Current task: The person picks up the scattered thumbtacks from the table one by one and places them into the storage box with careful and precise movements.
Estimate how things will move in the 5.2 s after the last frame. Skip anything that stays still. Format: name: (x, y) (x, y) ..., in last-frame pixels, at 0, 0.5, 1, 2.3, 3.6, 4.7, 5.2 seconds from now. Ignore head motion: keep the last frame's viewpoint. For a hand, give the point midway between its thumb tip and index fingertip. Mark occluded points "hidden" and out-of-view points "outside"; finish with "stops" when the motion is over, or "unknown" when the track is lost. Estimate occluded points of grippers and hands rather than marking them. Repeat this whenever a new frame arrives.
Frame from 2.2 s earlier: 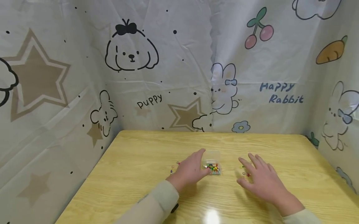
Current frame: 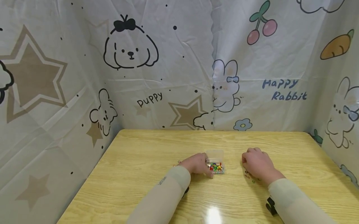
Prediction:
yellow thumbtack: (243, 163) (240, 162) (224, 165) hidden hidden hidden hidden
purple thumbtack: hidden hidden hidden (247, 160) (225, 166) hidden hidden
right hand: (238, 161) (236, 160) (220, 162) (240, 158) (221, 163) (221, 161) (239, 159)

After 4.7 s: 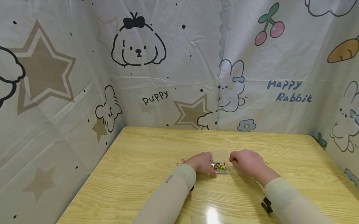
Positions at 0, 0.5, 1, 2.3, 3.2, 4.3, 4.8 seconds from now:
small thumbtack: hidden hidden (252, 165) (225, 165) hidden hidden hidden
small thumbtack: hidden hidden hidden hidden hidden (251, 162) (239, 162)
right hand: (226, 160) (243, 158) (246, 163) (221, 162) (233, 156) (244, 160) (233, 160)

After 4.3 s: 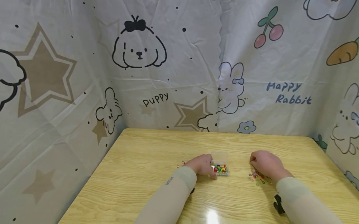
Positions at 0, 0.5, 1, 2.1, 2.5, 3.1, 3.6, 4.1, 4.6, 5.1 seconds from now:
small thumbtack: (251, 163) (239, 163) (226, 167) hidden hidden hidden hidden hidden hidden hidden
small thumbtack: hidden hidden hidden hidden hidden (254, 167) (245, 165) (228, 168) (224, 170) hidden
right hand: (245, 161) (234, 161) (221, 165) (230, 161) (245, 162) (248, 166) (239, 164) (223, 167) (220, 168) (234, 160)

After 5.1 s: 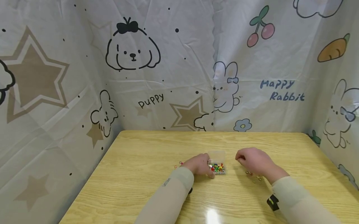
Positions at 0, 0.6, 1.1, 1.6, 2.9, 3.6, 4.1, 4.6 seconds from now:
small thumbtack: hidden (250, 166) (246, 165) (229, 165) hidden hidden hidden hidden
small thumbtack: hidden hidden hidden hidden hidden (253, 167) (235, 165) (222, 164)
right hand: (231, 158) (244, 165) (242, 165) (225, 163) (245, 159) (248, 166) (230, 163) (218, 162)

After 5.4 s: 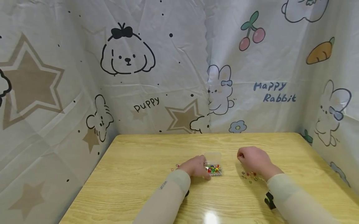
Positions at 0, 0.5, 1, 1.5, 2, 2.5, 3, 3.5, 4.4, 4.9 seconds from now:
teal thumbtack: (248, 163) (248, 163) (247, 164) (226, 169) (217, 172) stops
small thumbtack: hidden hidden hidden hidden hidden hidden hidden (250, 166) (220, 167) (219, 169)
right hand: (233, 157) (243, 161) (242, 163) (221, 167) (214, 169) (222, 161) (244, 160) (244, 164) (215, 166) (215, 166)

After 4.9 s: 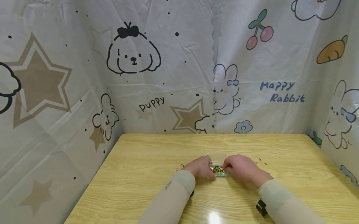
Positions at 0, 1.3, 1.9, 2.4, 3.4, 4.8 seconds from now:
small thumbtack: hidden (255, 165) (233, 167) (224, 170) hidden hidden
green thumbtack: (252, 165) (252, 165) (252, 165) (252, 165) (252, 165) (225, 167)
right hand: (221, 166) (249, 162) (228, 165) (220, 169) (247, 159) (221, 166)

